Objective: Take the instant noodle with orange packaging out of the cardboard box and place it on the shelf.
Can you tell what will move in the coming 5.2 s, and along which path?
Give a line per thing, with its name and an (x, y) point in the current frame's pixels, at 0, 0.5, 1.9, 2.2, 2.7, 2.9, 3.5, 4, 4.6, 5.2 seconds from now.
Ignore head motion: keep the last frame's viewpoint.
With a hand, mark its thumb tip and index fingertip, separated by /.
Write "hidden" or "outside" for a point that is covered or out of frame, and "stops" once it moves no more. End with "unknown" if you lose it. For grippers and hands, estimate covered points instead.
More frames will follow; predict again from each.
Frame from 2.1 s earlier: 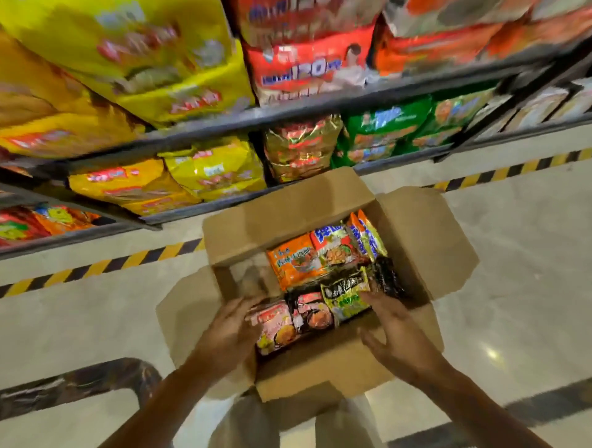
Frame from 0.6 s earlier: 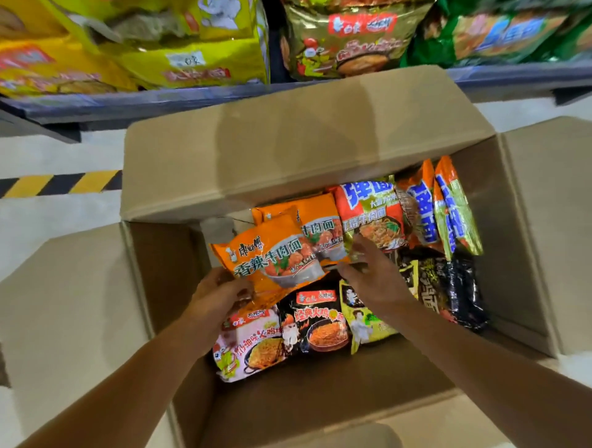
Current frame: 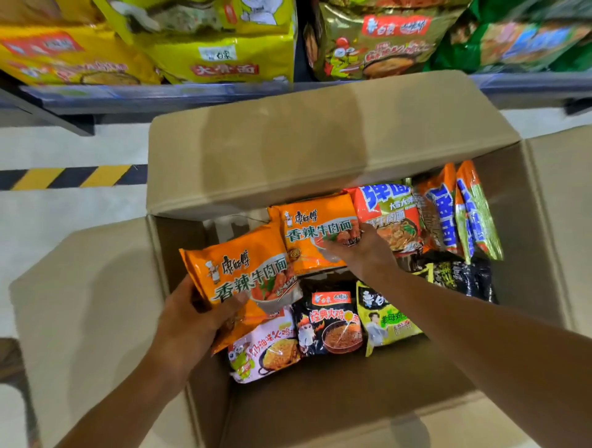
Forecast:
orange instant noodle packet: (242, 280) (218, 296) hidden hidden hidden hidden hidden hidden hidden hidden
orange instant noodle packet: (316, 232) (327, 245) hidden hidden hidden hidden hidden hidden hidden hidden
left hand: (248, 293)/(230, 272) (218, 317)/(198, 288) unknown
right hand: (314, 239)/(341, 236) (324, 265)/(334, 266) unknown

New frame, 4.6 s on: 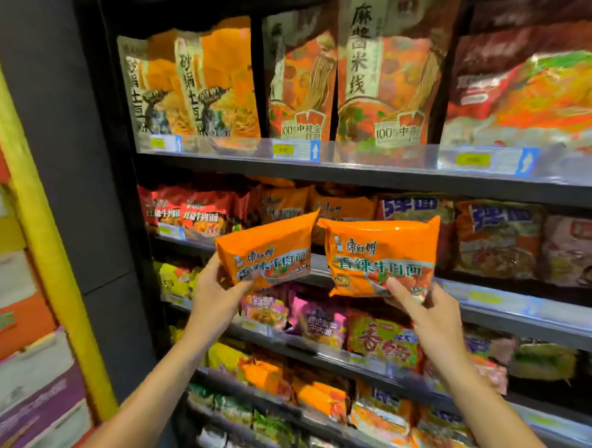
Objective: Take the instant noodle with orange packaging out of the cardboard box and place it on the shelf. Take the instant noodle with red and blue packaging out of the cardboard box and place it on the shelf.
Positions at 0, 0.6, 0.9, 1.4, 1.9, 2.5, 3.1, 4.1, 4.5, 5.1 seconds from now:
orange instant noodle packet: (268, 251) (277, 218) (285, 223) (278, 216) (266, 215) (272, 210) (269, 213) hidden hidden hidden
orange instant noodle packet: (380, 258) (371, 239) (372, 235) (354, 218) (332, 218) (342, 226) (341, 226) (341, 226) hidden hidden
left hand: (259, 272)/(247, 249) (257, 232)/(258, 207) (266, 231)/(269, 215) (260, 225)/(253, 199) (288, 236)/(285, 223) (298, 240)/(295, 227) (287, 239)/(291, 226) outside unknown
right hand: (394, 283)/(393, 276) (370, 262)/(375, 252) (371, 258)/(380, 248) (354, 238)/(356, 234) (335, 232)/(350, 241) (356, 240)/(369, 249) (340, 235)/(380, 254) outside unknown

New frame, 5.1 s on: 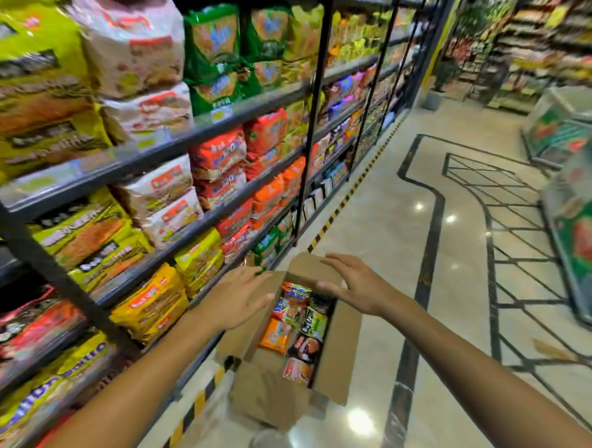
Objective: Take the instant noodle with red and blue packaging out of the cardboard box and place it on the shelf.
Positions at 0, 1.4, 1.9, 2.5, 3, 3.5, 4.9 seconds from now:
orange instant noodle packet: (276, 334) (276, 334) (276, 334) (276, 335) (275, 334) (266, 354) (262, 344)
orange instant noodle packet: hidden hidden hidden hidden hidden (274, 336) (277, 323)
left hand: (273, 294)/(271, 273) (281, 285)/(271, 294) (285, 341)/(280, 344) (279, 334)/(269, 352) (275, 337)/(275, 342) (269, 354)/(263, 358) (264, 345)/(259, 347)
right hand: (318, 282)/(320, 256) (300, 271)/(292, 266) (305, 319)/(298, 313) (300, 323)/(293, 318) (298, 321)/(292, 316) (280, 336)/(278, 329) (280, 324)/(285, 324)

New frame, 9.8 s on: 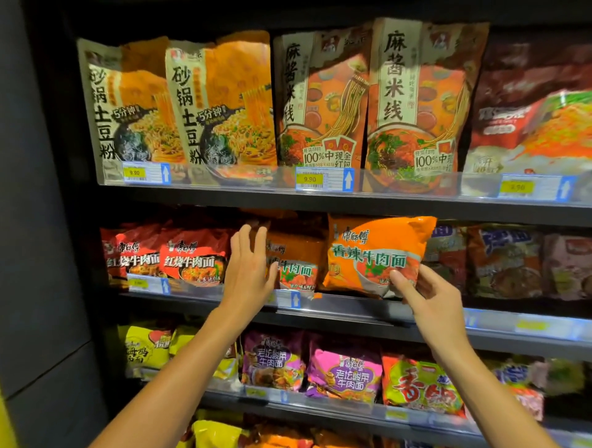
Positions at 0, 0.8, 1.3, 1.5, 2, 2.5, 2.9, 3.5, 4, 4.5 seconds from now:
orange instant noodle packet: (377, 254) (355, 263) (353, 261) (353, 261) (353, 261) hidden hidden hidden hidden hidden
left hand: (273, 266)/(262, 236) (319, 307)/(315, 271) (330, 305)/(322, 270) (327, 302)/(317, 270) (422, 327)/(410, 298) outside unknown
right hand: (394, 275)/(393, 265) (370, 279)/(390, 287) (362, 275)/(395, 291) (368, 279)/(397, 296) (468, 329)/(468, 292) outside unknown

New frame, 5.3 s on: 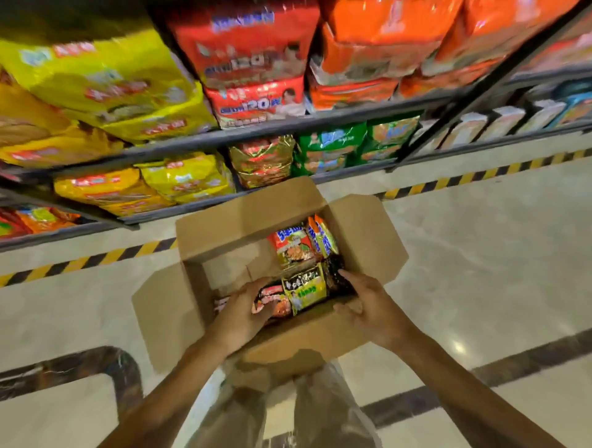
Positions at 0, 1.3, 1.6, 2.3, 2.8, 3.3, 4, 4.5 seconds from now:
red and blue instant noodle packet: (292, 246) (291, 246) (277, 260) (261, 272) (248, 270) (189, 247) hidden hidden
orange and blue instant noodle packet: (316, 237) (316, 237) (316, 237) (313, 235) (314, 235) (301, 215) hidden hidden
left hand: (279, 303)/(272, 284) (300, 250)/(289, 249) (286, 265)/(275, 263) (265, 279)/(254, 272) (255, 280)/(244, 275) (187, 268)/(169, 252) unknown
right hand: (338, 305)/(343, 269) (331, 284)/(329, 267) (323, 271)/(327, 250) (305, 249)/(325, 239) (317, 241)/(323, 244) (312, 228)/(319, 220) unknown

